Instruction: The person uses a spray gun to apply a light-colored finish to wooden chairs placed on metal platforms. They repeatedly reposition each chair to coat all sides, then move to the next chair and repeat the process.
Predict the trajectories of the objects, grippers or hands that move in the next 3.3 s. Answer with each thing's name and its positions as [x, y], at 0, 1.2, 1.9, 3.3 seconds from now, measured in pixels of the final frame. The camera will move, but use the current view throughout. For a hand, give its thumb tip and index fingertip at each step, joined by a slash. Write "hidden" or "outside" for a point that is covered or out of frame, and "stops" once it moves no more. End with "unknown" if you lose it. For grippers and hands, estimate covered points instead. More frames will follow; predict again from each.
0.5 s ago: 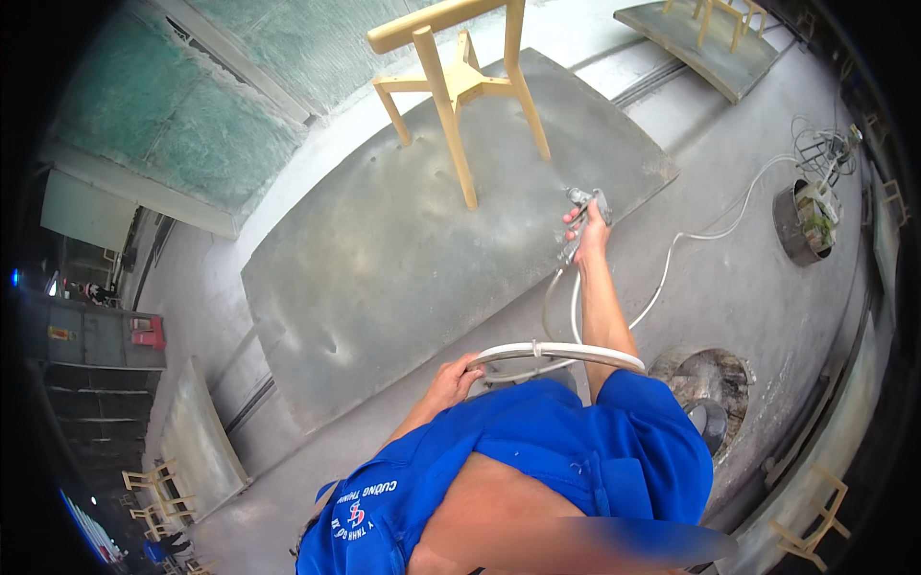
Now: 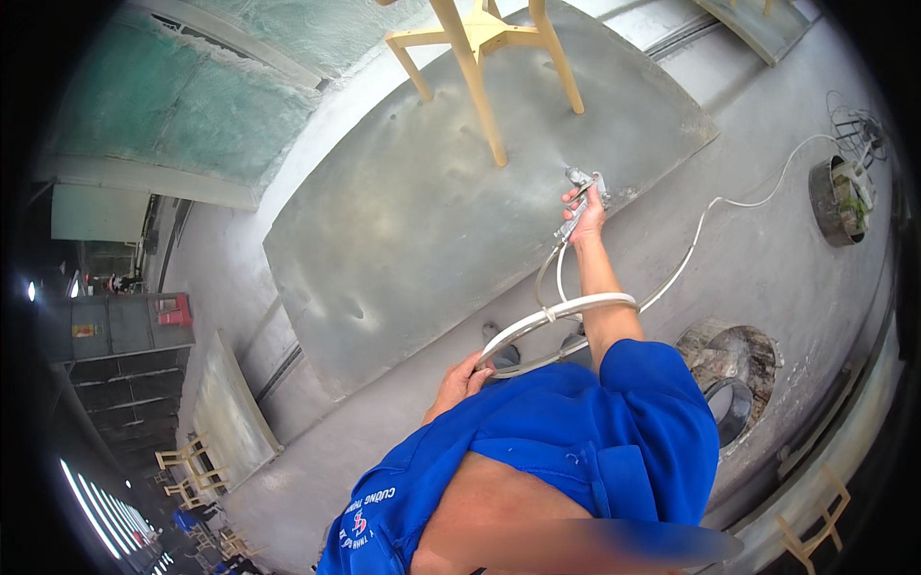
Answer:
silver spray gun: [583, 193] [537, 161] [656, 56] [852, 226]
white spray hose bundle: [548, 313] [503, 345] [626, 316] [736, 467]
left hand: [489, 371]/[493, 356] [455, 343]/[460, 335] [561, 325]/[566, 305] [483, 532]/[518, 559]
right hand: [595, 184]/[580, 183] [549, 193]/[515, 148] [667, 86]/[626, 29] [835, 234]/[864, 196]

